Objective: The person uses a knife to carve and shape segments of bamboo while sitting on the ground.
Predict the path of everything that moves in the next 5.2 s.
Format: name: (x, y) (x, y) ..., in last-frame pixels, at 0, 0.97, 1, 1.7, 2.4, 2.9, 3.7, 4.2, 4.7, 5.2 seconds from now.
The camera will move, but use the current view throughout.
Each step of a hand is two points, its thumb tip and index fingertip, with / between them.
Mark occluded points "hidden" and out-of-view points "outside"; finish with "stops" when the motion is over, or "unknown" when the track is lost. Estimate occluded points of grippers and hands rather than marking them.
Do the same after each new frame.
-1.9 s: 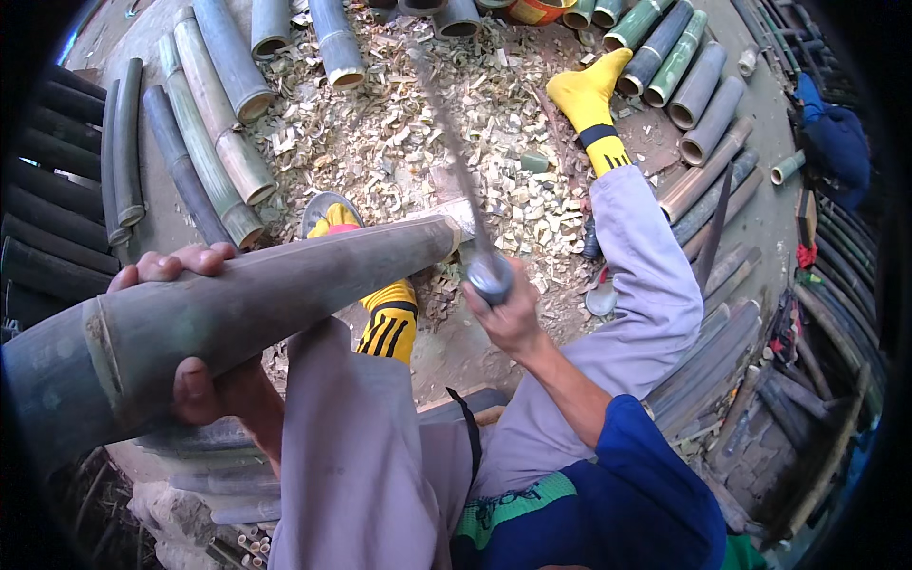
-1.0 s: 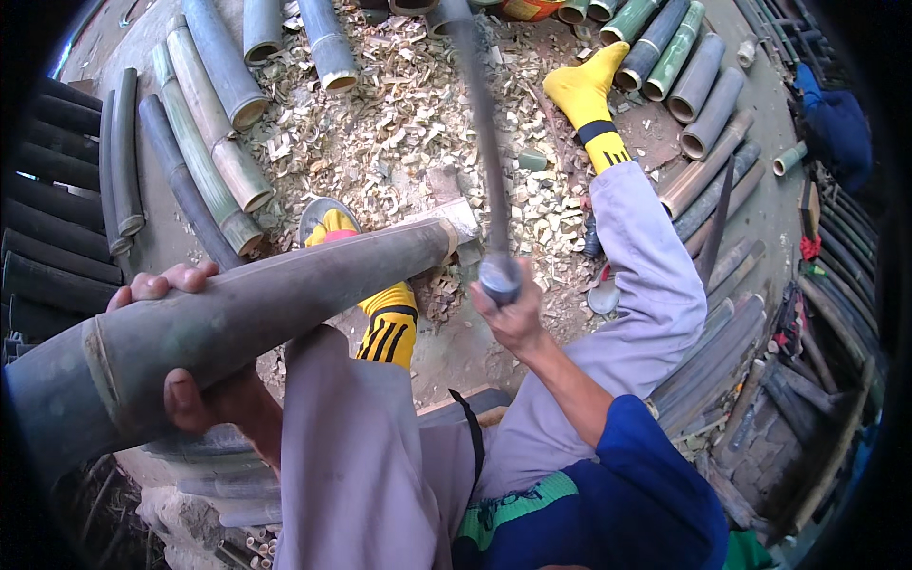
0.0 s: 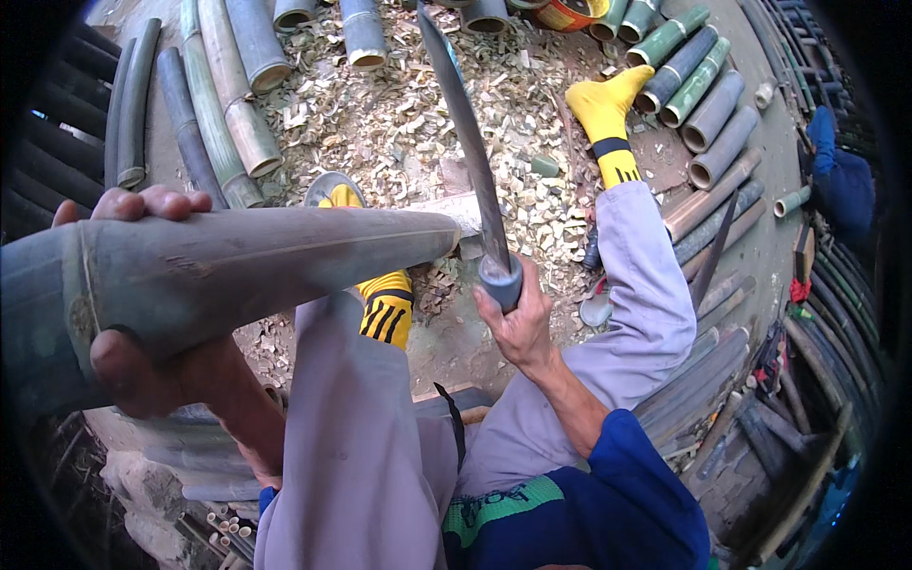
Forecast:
dark gray bamboo segment: (242, 266) (242, 258) (240, 260) (228, 262) (243, 268) (242, 264) (249, 256) (255, 264) (249, 273) (257, 287)
machete with blue-gray handle: (477, 164) (473, 155) (496, 152) (454, 195) (439, 193) (442, 190) (489, 168) (455, 217) (436, 194) (446, 199)
left hand: (103, 355)/(82, 193) (127, 319)/(89, 173) (119, 326)/(83, 178) (104, 319)/(78, 186) (111, 337)/(83, 204) (130, 335)/(84, 179) (121, 336)/(83, 184) (156, 410)/(76, 203) (176, 448)/(65, 208) (204, 467)/(74, 230)
right hand: (476, 288)/(504, 257) (470, 285)/(491, 260) (470, 290)/(492, 262) (466, 258)/(482, 246) (462, 264)/(485, 253) (464, 265)/(484, 253) (468, 284)/(492, 256) (466, 275)/(481, 257) (460, 272)/(476, 255) (462, 277)/(475, 262)

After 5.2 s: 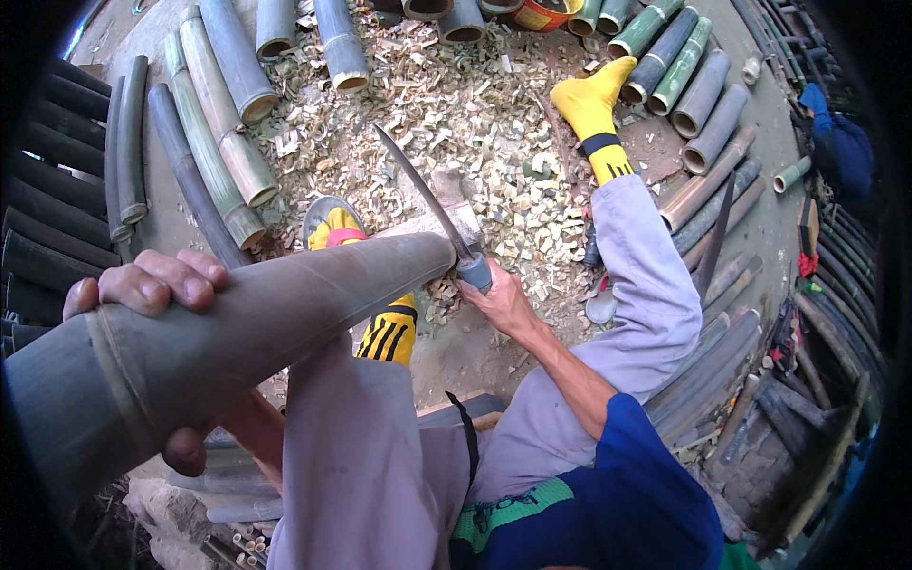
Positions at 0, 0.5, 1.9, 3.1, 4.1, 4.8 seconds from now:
dark gray bamboo segment: (249, 322) (250, 317) (258, 295) (234, 317) (250, 352) (248, 346)
machete with blue-gray handle: (439, 211) (453, 212) (432, 214) (445, 206) (456, 180) (449, 195)
left hand: (215, 486)/(81, 287) (205, 483)/(82, 284) (177, 311)/(191, 296) (160, 352)/(173, 311) (221, 407)/(135, 332) (199, 396)/(150, 319)

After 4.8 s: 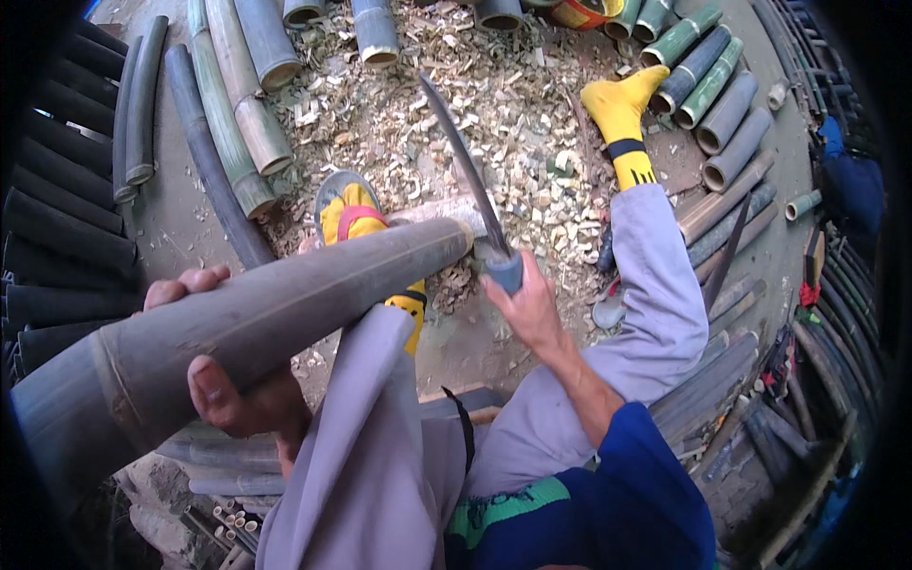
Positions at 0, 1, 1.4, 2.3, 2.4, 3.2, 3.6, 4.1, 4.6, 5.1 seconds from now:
dark gray bamboo segment: (256, 321) (273, 311) (276, 306) (272, 310) (263, 318) (270, 293) (270, 298) (257, 300) (262, 268) (248, 304)
machete with blue-gray handle: (475, 182) (493, 212) (489, 214) (491, 195) (475, 193) (493, 194) (481, 192) (467, 207) (484, 193) (457, 188)
left hand: (199, 374)/(151, 284) (219, 367)/(138, 274) (213, 351)/(139, 276) (206, 374)/(131, 292) (205, 373)/(142, 291) (194, 354)/(150, 256) (189, 370)/(122, 273) (172, 349)/(145, 255) (175, 301)/(145, 223) (183, 344)/(130, 252)

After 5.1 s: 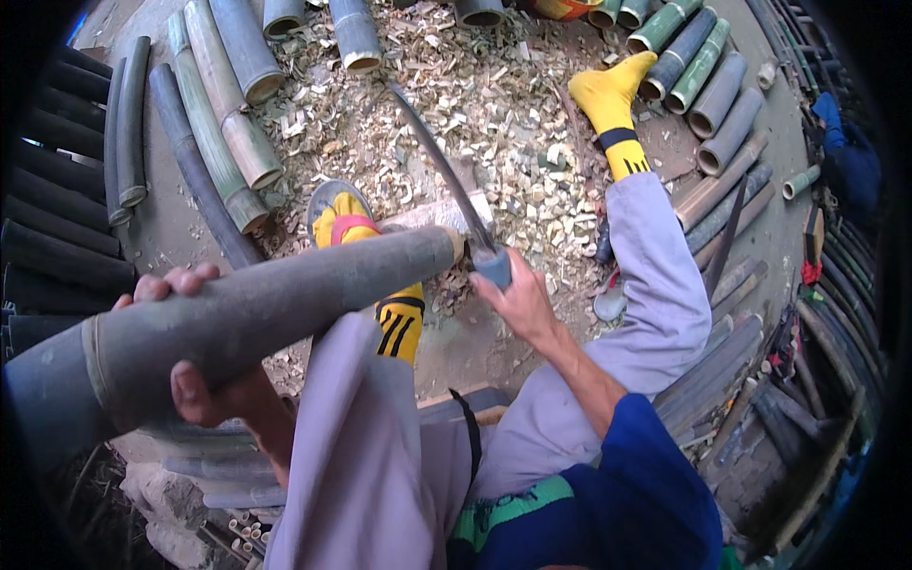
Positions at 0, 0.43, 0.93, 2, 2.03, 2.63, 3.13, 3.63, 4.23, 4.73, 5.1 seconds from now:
dark gray bamboo segment: (249, 316) (251, 306) (256, 312) (252, 309) (246, 315) (254, 309) (247, 319) (246, 319) (261, 309) (259, 316) (253, 269)
machete with blue-gray handle: (456, 188) (462, 188) (463, 180) (475, 219) (455, 196) (451, 186) (449, 188) (462, 173) (459, 202) (455, 203) (468, 155)
left hand: (186, 359)/(130, 270) (157, 363)/(120, 275) (174, 422)/(112, 299) (206, 426)/(133, 277) (202, 425)/(134, 272) (183, 430)/(106, 279) (195, 439)/(100, 281) (202, 452)/(105, 283) (241, 477)/(124, 286) (223, 457)/(117, 267) (129, 297)/(127, 237)

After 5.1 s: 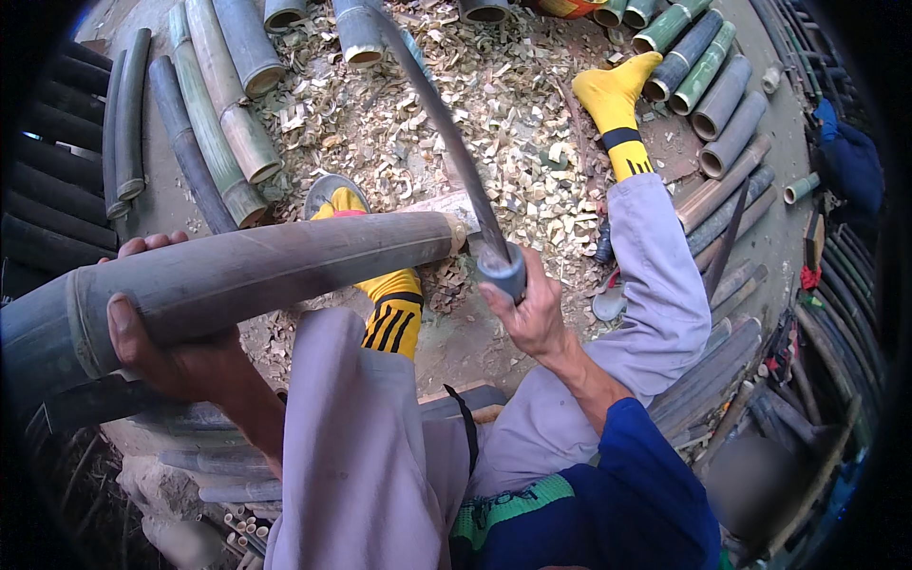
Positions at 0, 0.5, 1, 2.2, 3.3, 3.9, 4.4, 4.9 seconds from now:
dark gray bamboo segment: (242, 275) (243, 275) (245, 288) (242, 294) (236, 316) (243, 308) (243, 314) (246, 292)
machete with blue-gray handle: (460, 154) (481, 191) (471, 200) (460, 156) (448, 183) (488, 166) (485, 152) (462, 191)
left hand: (118, 308)/(116, 245) (121, 316)/(121, 243) (148, 389)/(109, 266) (164, 410)/(109, 269) (139, 352)/(151, 269) (135, 371)/(144, 284) (139, 352)/(148, 270) (120, 360)/(113, 286)

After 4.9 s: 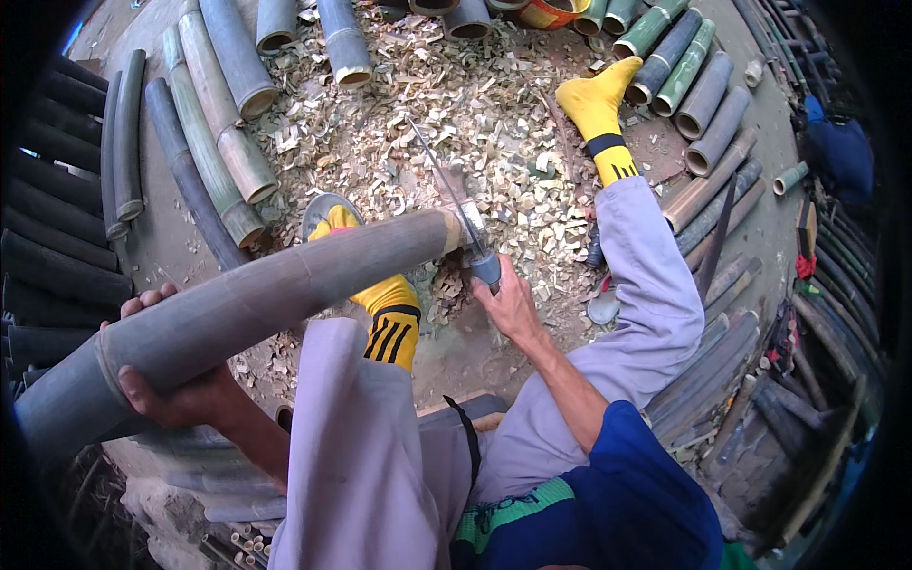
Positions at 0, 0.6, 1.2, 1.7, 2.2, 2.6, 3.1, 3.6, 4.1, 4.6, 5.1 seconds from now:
dark gray bamboo segment: (249, 306) (257, 327) (249, 327) (251, 337) (249, 317) (253, 340) (251, 338) (247, 336) (248, 305) (250, 301) (245, 322)
machete with blue-gray handle: (456, 204) (459, 221) (459, 195) (457, 190) (456, 199) (463, 202) (445, 194) (468, 171) (462, 178) (453, 189) (453, 176)
left hand: (126, 372)/(117, 300) (151, 453)/(89, 343) (154, 443)/(94, 335) (178, 476)/(88, 335) (125, 417)/(94, 317) (160, 483)/(82, 347) (157, 480)/(80, 335) (155, 462)/(87, 332) (103, 368)/(99, 298) (100, 385)/(90, 292) (124, 423)/(90, 317)

